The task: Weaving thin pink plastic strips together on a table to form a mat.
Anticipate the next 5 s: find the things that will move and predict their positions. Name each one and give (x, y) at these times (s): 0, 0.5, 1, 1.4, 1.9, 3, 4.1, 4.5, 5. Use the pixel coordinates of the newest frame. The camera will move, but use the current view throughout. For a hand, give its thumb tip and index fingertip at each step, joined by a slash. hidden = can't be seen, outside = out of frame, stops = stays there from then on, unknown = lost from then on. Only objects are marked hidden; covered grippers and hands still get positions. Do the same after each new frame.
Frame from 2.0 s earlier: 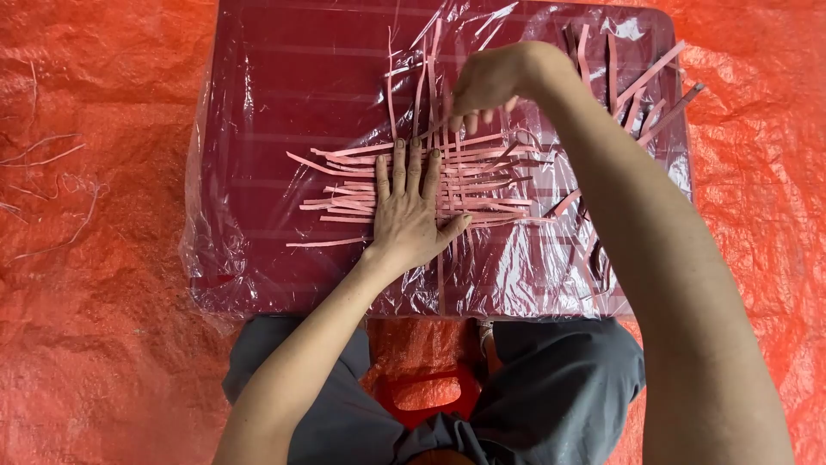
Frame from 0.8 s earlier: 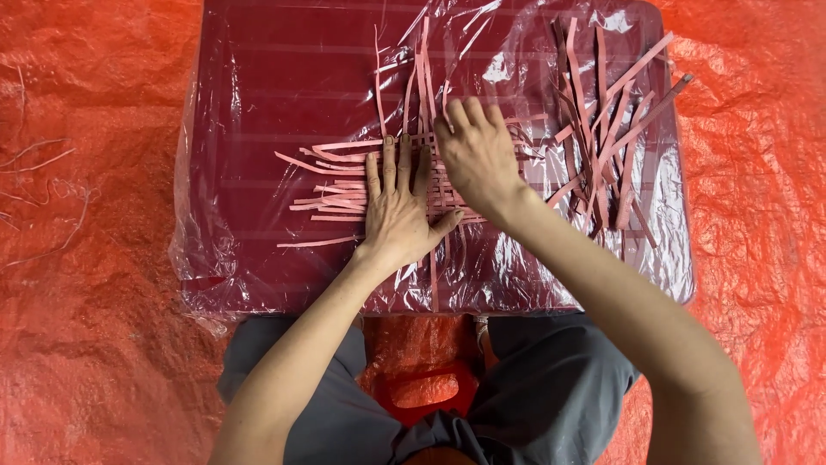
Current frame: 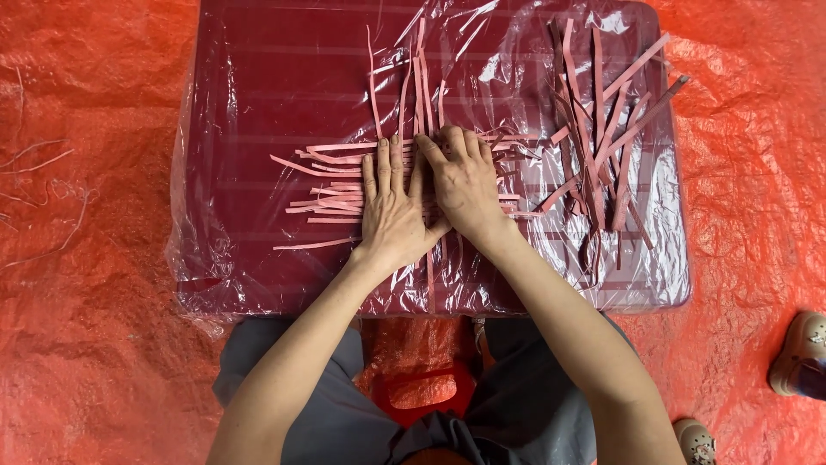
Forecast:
left hand: (452, 220)/(419, 153) (455, 222)/(419, 157) (454, 221)/(420, 153) (455, 221)/(417, 161) (389, 157)/(384, 120) (401, 187)/(423, 157) (383, 238)/(385, 219) stops
right hand: (440, 164)/(423, 142) (439, 161)/(424, 142) (446, 163)/(434, 141) (456, 151)/(434, 112) (513, 118)/(487, 100) (454, 202)/(435, 153) (446, 223)/(438, 198) stops

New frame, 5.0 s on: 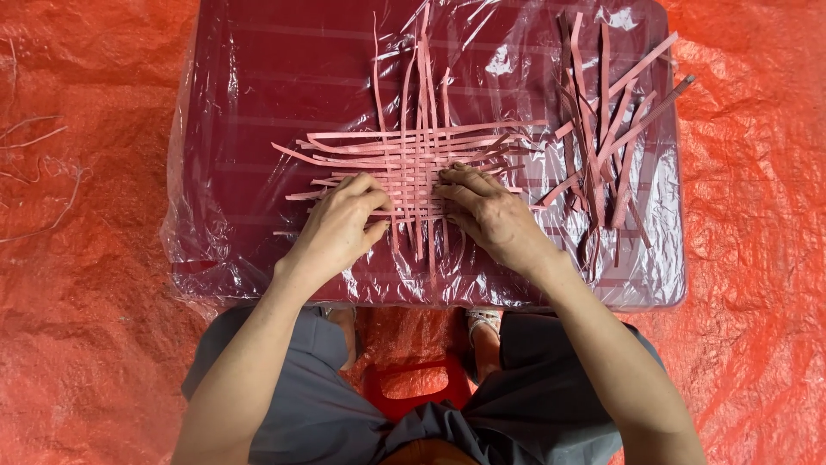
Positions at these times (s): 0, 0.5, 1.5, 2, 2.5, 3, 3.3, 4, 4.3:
long pink plastic strip: hidden hidden hidden hidden hidden hidden hidden (632, 198) (451, 235)
left hand: (380, 227)/(386, 217) (416, 194)/(418, 150) (423, 197)/(417, 143) (422, 198)/(417, 145) (427, 197)/(417, 144) (308, 155)/(316, 137) (267, 137)/(274, 124) (267, 165)/(277, 151) (465, 244)/(474, 228)
right hand: (451, 215)/(436, 194) (459, 164)/(442, 129) (440, 180)/(433, 138) (447, 179)/(432, 138) (448, 176)/(433, 134) (684, 153)/(685, 127) (648, 193)/(645, 193) (624, 199)/(635, 208) (466, 268)/(464, 263)

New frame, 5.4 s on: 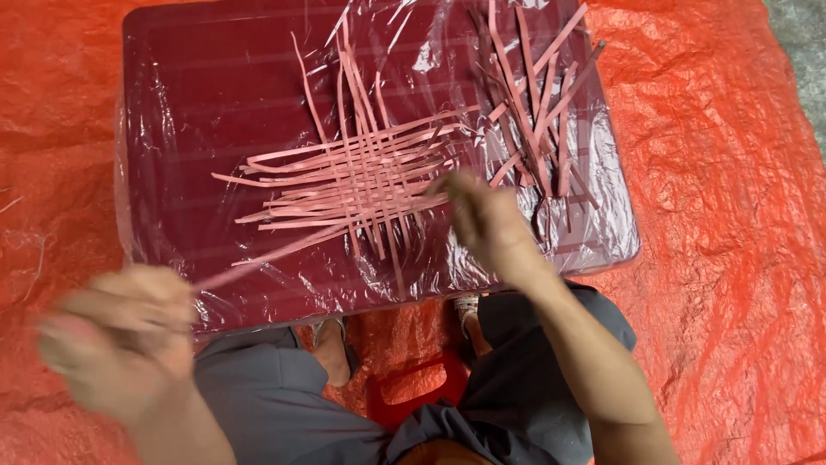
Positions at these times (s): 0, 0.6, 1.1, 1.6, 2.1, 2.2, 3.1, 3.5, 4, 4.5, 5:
long pink plastic strip: (290, 248) (405, 326) (286, 323) (155, 319) (118, 304) (275, 303) (357, 272) (373, 251) (313, 283) (301, 237) (242, 193)
left hand: (73, 327)/(150, 329) outside/(325, 462) (353, 433)/(348, 433) (333, 279)/(313, 223) (179, 271)/(240, 269) (314, 291)/(348, 311) (341, 287)/(355, 293) (305, 292)/(316, 312) (319, 272)/(307, 233) (264, 264)/(285, 250) (218, 238)/(245, 231)
right hand: (472, 209)/(431, 206) (514, 174)/(495, 183) (532, 150)/(509, 164) (397, 263)/(389, 284) (397, 248)/(378, 242) (397, 254)/(378, 222) (495, 148)/(483, 182) (530, 125)/(522, 133) (444, 156)/(419, 189) (411, 153)/(383, 160) (332, 206)/(342, 156)

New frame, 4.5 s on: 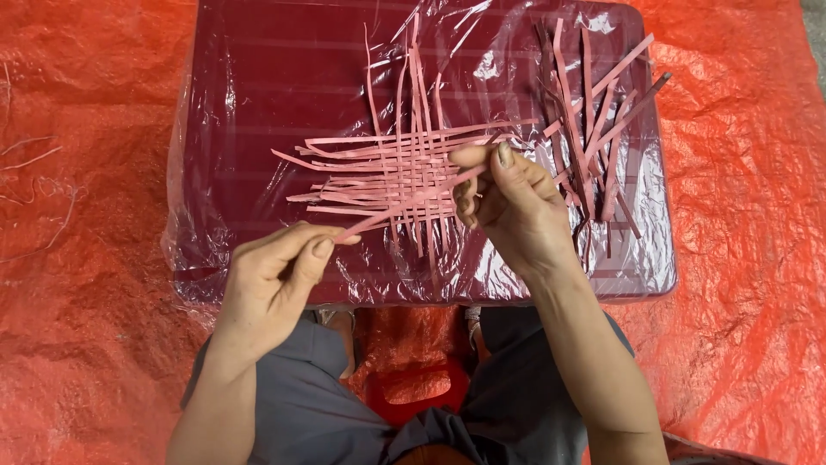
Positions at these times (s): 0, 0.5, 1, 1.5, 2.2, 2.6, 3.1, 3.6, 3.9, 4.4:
long pink plastic strip: (368, 225) (313, 173) (365, 158) (374, 155) (381, 155) (383, 154) (386, 177) (399, 189) (401, 200) (391, 198)
left hand: (326, 246)/(345, 235) (285, 214)/(309, 211) (376, 166)/(383, 146) (376, 167)/(378, 149) (372, 164)/(381, 149) (379, 163)/(383, 143) (404, 185)/(414, 164) (400, 211)/(407, 194) (379, 233)/(386, 202) (378, 230)/(380, 217)
right hand: (491, 157)/(461, 160) (382, 198)/(398, 151) (387, 199)/(404, 155) (389, 199)/(405, 158) (390, 197)/(403, 153) (392, 198)/(406, 153) (433, 177)/(420, 144) (448, 183)/(438, 174) (450, 222)/(447, 207) (439, 219)/(432, 204)

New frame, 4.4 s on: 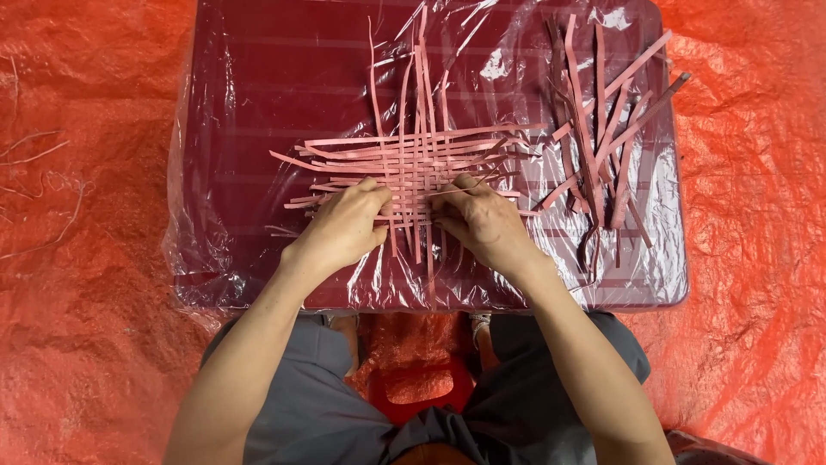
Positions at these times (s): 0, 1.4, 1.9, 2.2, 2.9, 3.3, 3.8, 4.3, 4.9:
long pink plastic strip: (391, 203) (413, 181) (395, 198) (373, 185) (363, 253) (345, 256) (361, 196) (402, 202) (394, 208)
left hand: (377, 236)/(379, 222) (351, 209)/(366, 212) (334, 207)/(350, 209) (322, 189)/(338, 188) (429, 225)/(439, 216) (421, 253)/(422, 265) (342, 210)/(353, 193) (378, 220)/(389, 207) (376, 222)/(387, 207)
right hand: (439, 225)/(432, 210) (547, 133)/(516, 129) (512, 150)/(491, 155) (505, 164)/(484, 184) (461, 188)/(441, 188) (429, 229)/(405, 231) (512, 155)/(501, 146) (505, 162)/(501, 149) (533, 157)/(519, 140)

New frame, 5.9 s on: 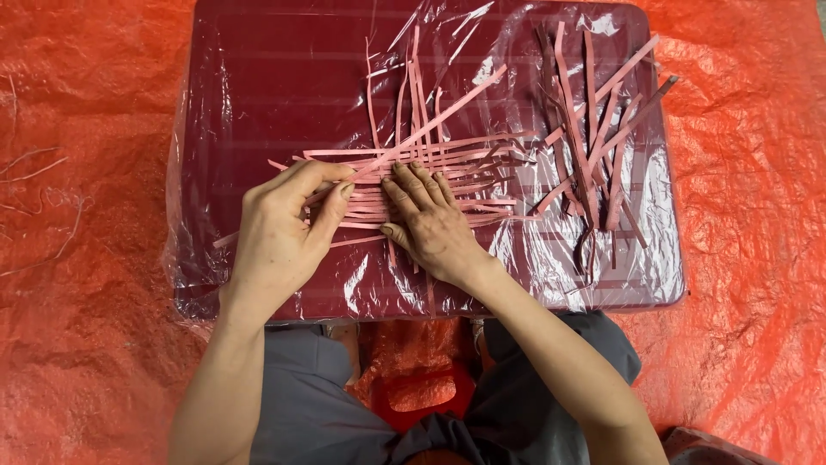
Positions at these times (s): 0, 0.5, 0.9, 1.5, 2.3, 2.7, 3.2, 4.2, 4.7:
long pink plastic strip: (365, 168) (481, 148) (460, 146) (429, 176) (433, 184) (518, 209) (582, 186) (571, 201) (504, 168)
left hand: (348, 190)/(352, 174) (392, 186)/(410, 180) (372, 178)/(384, 179) (394, 189)/(409, 185) (396, 182)/(411, 169) (373, 167)/(377, 131) (390, 218)/(391, 210) (339, 196)/(343, 173) (411, 215)/(388, 177)
right hand: (382, 228)/(385, 180) (433, 167)/(425, 176) (496, 132)/(474, 138) (530, 158)/(520, 153) (444, 192)/(439, 198) (444, 179)/(438, 168) (482, 152)/(476, 130) (487, 196)/(493, 199) (453, 167)/(429, 142)

